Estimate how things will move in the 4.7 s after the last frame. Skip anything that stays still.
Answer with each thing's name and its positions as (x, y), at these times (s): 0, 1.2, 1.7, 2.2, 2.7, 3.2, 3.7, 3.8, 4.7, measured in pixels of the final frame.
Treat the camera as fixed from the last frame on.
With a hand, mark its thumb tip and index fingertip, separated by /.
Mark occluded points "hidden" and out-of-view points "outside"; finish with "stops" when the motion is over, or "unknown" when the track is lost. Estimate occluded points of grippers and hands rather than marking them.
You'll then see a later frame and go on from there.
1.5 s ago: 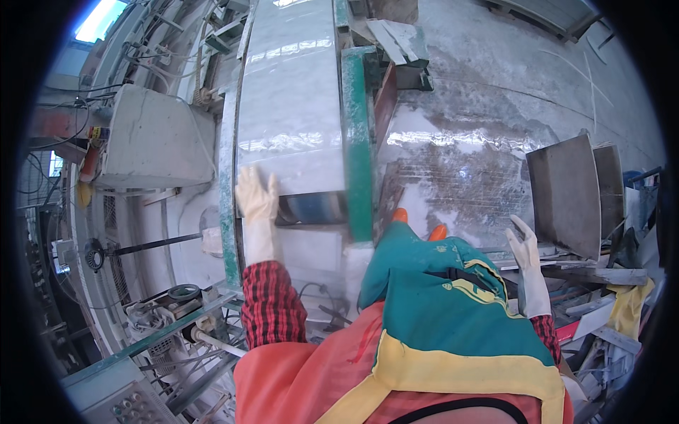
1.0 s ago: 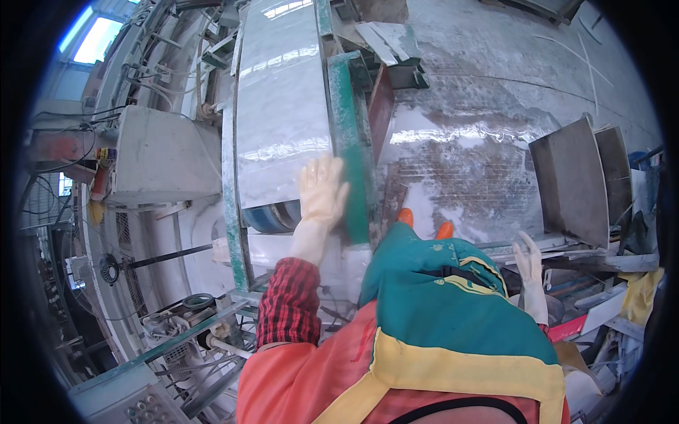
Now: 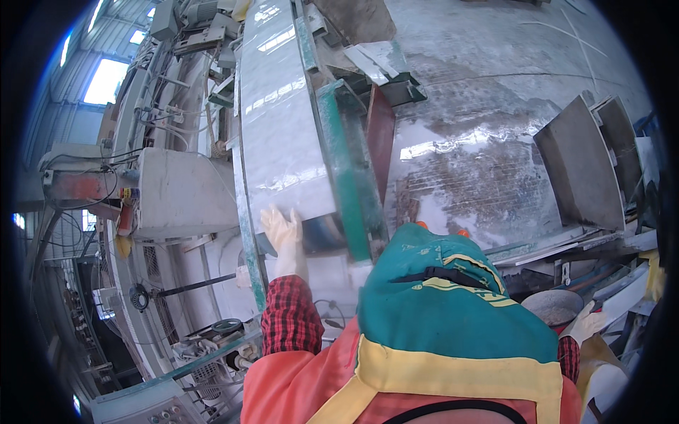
white marble strip: (292, 208) (290, 201) (291, 205) (291, 203) (290, 201) (290, 200) (289, 186) (282, 190) (283, 187)
left hand: (294, 211)/(270, 204) (303, 199)/(294, 187) (309, 198)/(294, 185) unknown
right hand: (595, 308)/(608, 305) (579, 306)/(593, 315) (579, 305)/(596, 313) (575, 308)/(591, 317) (571, 309)/(587, 318) (588, 326)/(598, 307) (582, 306)/(597, 318) (578, 307)/(594, 319) (573, 317)/(582, 326)

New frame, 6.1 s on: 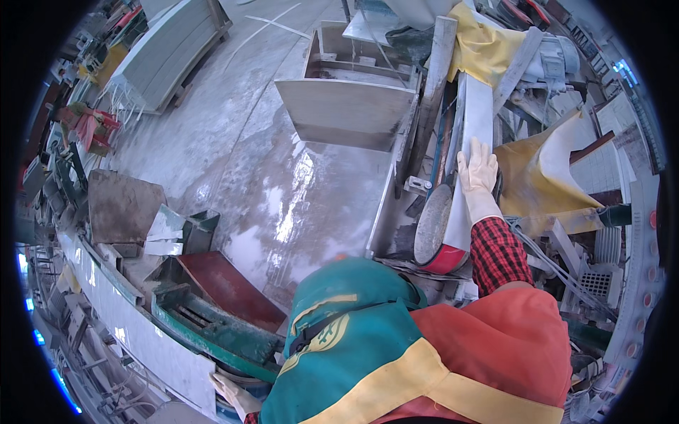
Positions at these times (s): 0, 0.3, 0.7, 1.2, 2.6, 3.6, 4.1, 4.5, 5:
white marble strip: (474, 154) (474, 155) (473, 159) (482, 148) (226, 391) (223, 386) (224, 384) (222, 383) (214, 387)
white marble strip: hidden hidden hidden hidden (409, 235) (409, 235) (409, 235) (409, 235) (466, 139)
left hand: (221, 379)/(211, 372) (224, 382)/(213, 377) (219, 378)/(211, 380) (226, 369)/(214, 373) (231, 396)/(228, 390) (223, 390)/(235, 383) (223, 388)/(241, 387) (224, 387)/(246, 392) (242, 353)/(259, 359)
right hand: (462, 155)/(477, 139) (464, 146)/(479, 132) (465, 169)/(484, 160) (479, 199)/(492, 177) (280, 298)/(263, 283) (299, 291)/(290, 273) (299, 289)/(290, 274) (310, 270)/(300, 255) (457, 143)/(467, 128)

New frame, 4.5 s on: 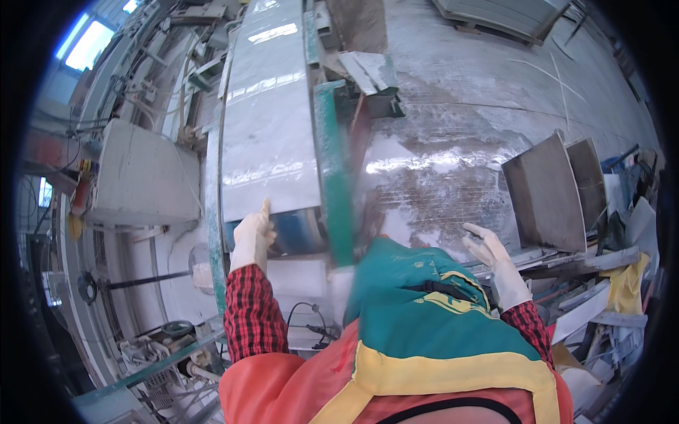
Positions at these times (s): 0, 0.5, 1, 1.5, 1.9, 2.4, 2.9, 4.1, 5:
white marble strip: (581, 313) (592, 307) (594, 310) (593, 313) (588, 311) (546, 241) (305, 216) (271, 221) (272, 217)
left hand: (265, 202)/(271, 228) (332, 209)/(330, 228) (328, 207)/(326, 227) (330, 208)/(329, 226) (335, 212)/(332, 226) (347, 207)/(347, 222) (327, 211)/(326, 191) (266, 227)/(268, 219) (269, 224)/(267, 213)
right hand: (466, 242)/(467, 225) (572, 301)/(581, 303) (569, 309)/(572, 315) (558, 314)/(571, 319) (546, 319)/(561, 326) (515, 258)/(530, 238) (370, 232)/(352, 199) (463, 229)/(465, 209) (459, 228)/(460, 208)

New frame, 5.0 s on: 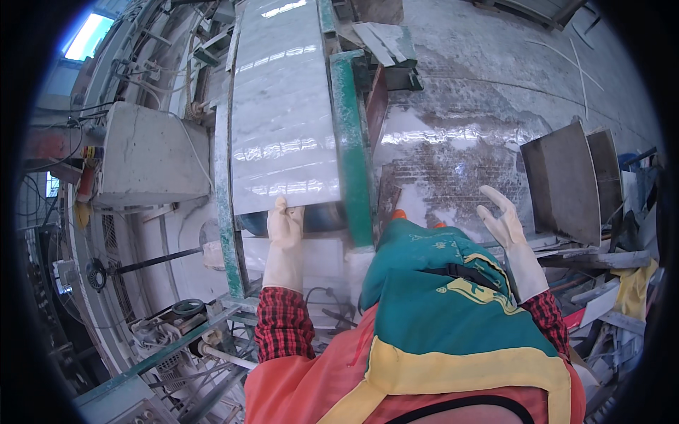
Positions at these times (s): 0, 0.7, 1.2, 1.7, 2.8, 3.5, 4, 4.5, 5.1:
white marble strip: (286, 192) (286, 188) (284, 185) (285, 171) stops
white marble strip: (599, 305) (599, 305) (599, 305) (600, 305) (594, 307) hidden hidden (502, 177) (289, 208)
left hand: (283, 199)/(281, 188) (274, 195)/(280, 195) (273, 190)/(281, 206) (331, 186)/(331, 199) (354, 194)/(349, 205) (362, 193)/(356, 203) (369, 192)/(362, 202) (419, 185)/(423, 180) (284, 217)/(284, 206)
right hand: (482, 211)/(483, 190) (485, 211)/(486, 190) (505, 230)/(507, 213) (589, 286)/(598, 288) (578, 304)/(581, 306) unknown

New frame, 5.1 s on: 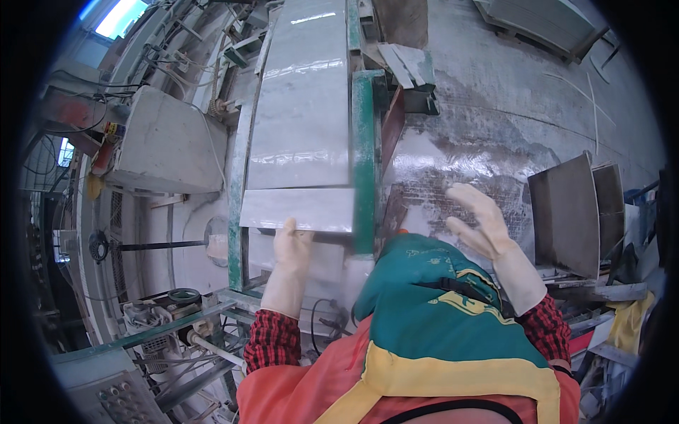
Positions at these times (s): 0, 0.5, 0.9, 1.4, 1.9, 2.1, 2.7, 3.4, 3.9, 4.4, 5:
white marble strip: (298, 210) (298, 209) (297, 207) (296, 203) (300, 197) (296, 201) (291, 193) (292, 193) (299, 183) stops
left hand: (292, 219)/(294, 209) (292, 215)/(295, 208) (291, 213)/(293, 204) (289, 209)/(297, 215) (297, 224)/(284, 190) (299, 213)/(298, 175) (297, 199)/(292, 169) (302, 193)/(290, 170) (388, 239)/(397, 216) (388, 234)/(396, 217) (379, 224)/(386, 209)
right hand: (454, 224)/(454, 195) (481, 233)/(485, 212) (480, 234)/(483, 215) (478, 240)/(480, 221) (550, 272)/(559, 262) (577, 305)/(588, 303) (568, 334)/(572, 337) (564, 336)/(568, 338) (560, 340)/(566, 342) (563, 335)/(572, 338) (559, 328)/(568, 333)

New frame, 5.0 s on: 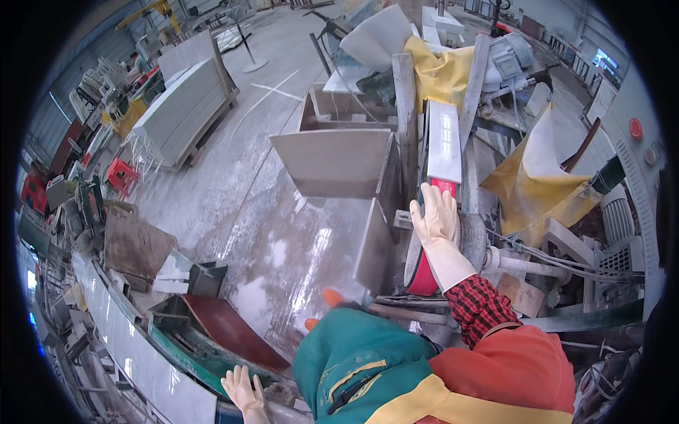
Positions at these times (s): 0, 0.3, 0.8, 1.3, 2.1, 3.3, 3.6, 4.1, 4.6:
white marble strip: (443, 143) (436, 145) (439, 139) (442, 141) (436, 136) outside stops
left hand: (256, 381)/(244, 371) (261, 380)/(250, 373) (260, 378)/(250, 375) (258, 376)/(249, 373) (233, 377)/(235, 371) outside outside outside outside
right hand: (414, 204)/(425, 186) (428, 190)/(439, 173) (433, 173)/(446, 163) (434, 176)/(444, 166) (437, 164)/(441, 155) (270, 284)/(251, 271) (393, 172)/(391, 156) (428, 172)/(432, 156) (425, 180)/(430, 162)

